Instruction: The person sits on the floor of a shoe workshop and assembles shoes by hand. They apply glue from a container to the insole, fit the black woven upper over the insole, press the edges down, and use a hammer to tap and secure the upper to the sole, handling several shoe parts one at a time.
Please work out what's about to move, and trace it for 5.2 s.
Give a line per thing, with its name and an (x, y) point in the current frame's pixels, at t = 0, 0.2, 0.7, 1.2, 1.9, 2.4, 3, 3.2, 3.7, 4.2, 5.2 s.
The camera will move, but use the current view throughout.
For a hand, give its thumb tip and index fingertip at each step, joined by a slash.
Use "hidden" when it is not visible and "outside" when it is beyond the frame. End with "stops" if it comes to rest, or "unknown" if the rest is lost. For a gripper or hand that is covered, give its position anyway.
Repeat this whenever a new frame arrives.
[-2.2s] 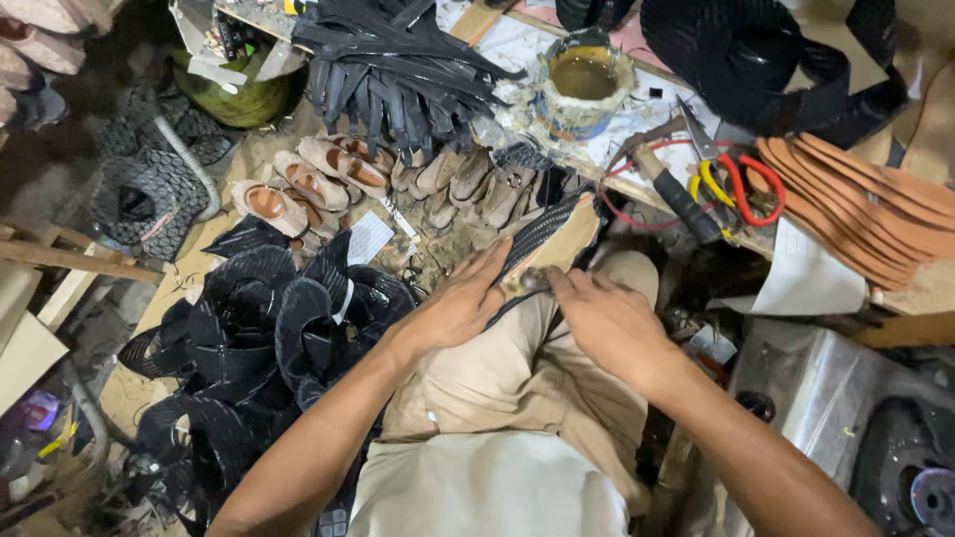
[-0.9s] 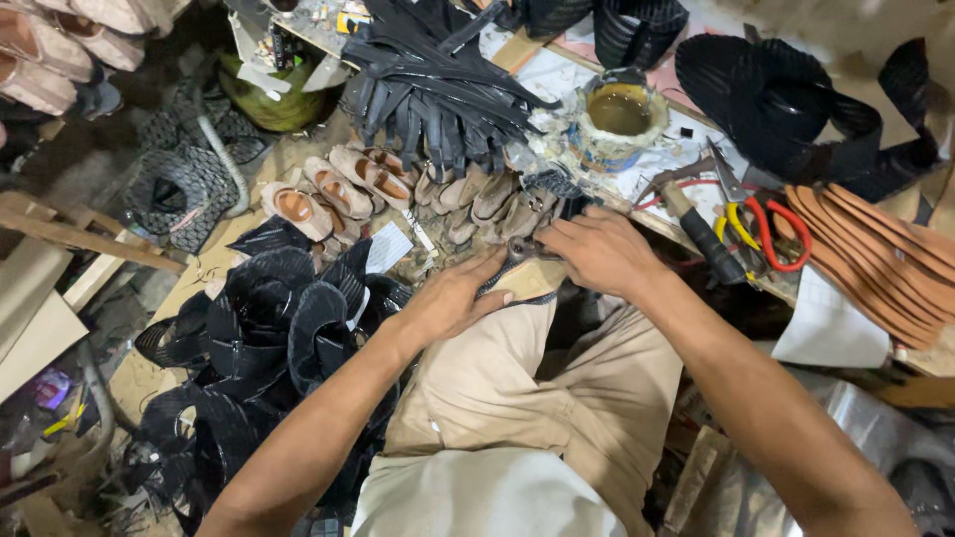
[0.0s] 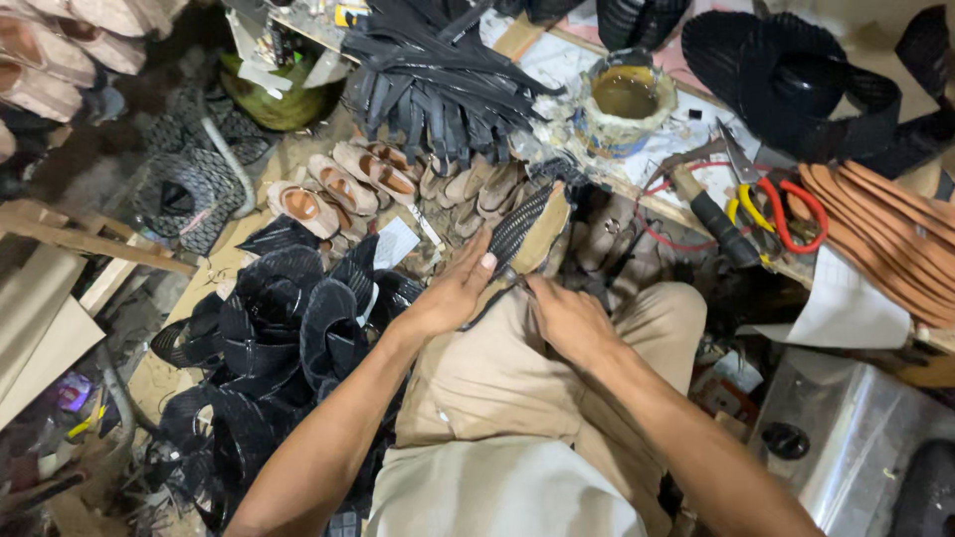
shoe with black woven upper and tan insole: (521, 243) (519, 241) (518, 229) (522, 228) (528, 222) (526, 221) (539, 236) (573, 240) (544, 266) (503, 252) (497, 254)
metal lasting pincers: (516, 279) (511, 278) (516, 262) (542, 261) (543, 249) (546, 256) (561, 262) (584, 273) (576, 262) (629, 240) (752, 190)
hammer with black-wrapped handle: (707, 209) (707, 209) (707, 209) (707, 209) (707, 209) (707, 209) (707, 209) (707, 209) (707, 209) (707, 209) (538, 274)
left hand: (498, 266)/(486, 227) (492, 268)/(482, 226) (491, 262)/(481, 217) (499, 268)/(494, 218) (511, 259)/(491, 214) (510, 247)/(490, 214) (523, 250)/(514, 206) (559, 264)/(552, 214) (557, 232)/(555, 219) (506, 235)/(501, 201) (502, 252)/(500, 205)
right hand: (533, 300)/(529, 280) (544, 302)/(532, 277) (544, 279)/(532, 260) (563, 266)/(561, 260) (563, 261)/(560, 255) (566, 263)/(562, 260) (567, 279)/(568, 271) (596, 291)/(598, 286) (583, 278)/(588, 272) (730, 191)/(747, 163) (538, 291)/(545, 291)

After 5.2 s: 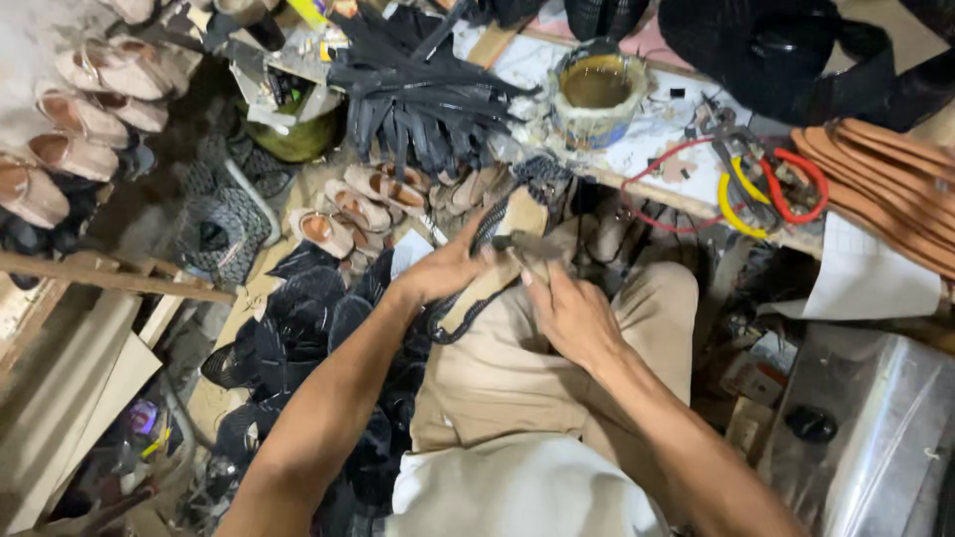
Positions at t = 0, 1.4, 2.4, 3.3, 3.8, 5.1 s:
shoe with black woven upper and tan insole: (492, 257) (470, 307) (491, 249) (486, 249) (476, 263) (497, 245)
metal lasting pincers: (742, 161) hidden (501, 279) (503, 279) (492, 280) (526, 264)
hammer with black-wrapped handle: (534, 272) (663, 184) stops
left hand: (495, 254)/(492, 208) (427, 363)/(411, 324) (482, 299)/(464, 247) (475, 288)/(456, 246) (464, 276)/(459, 245) (481, 304)/(486, 252)
right hand: (534, 289)/(543, 288) (701, 162)/(719, 140) (533, 302)/(517, 264) (530, 297)/(516, 273) (520, 297)/(506, 280) (510, 258)/(513, 274)

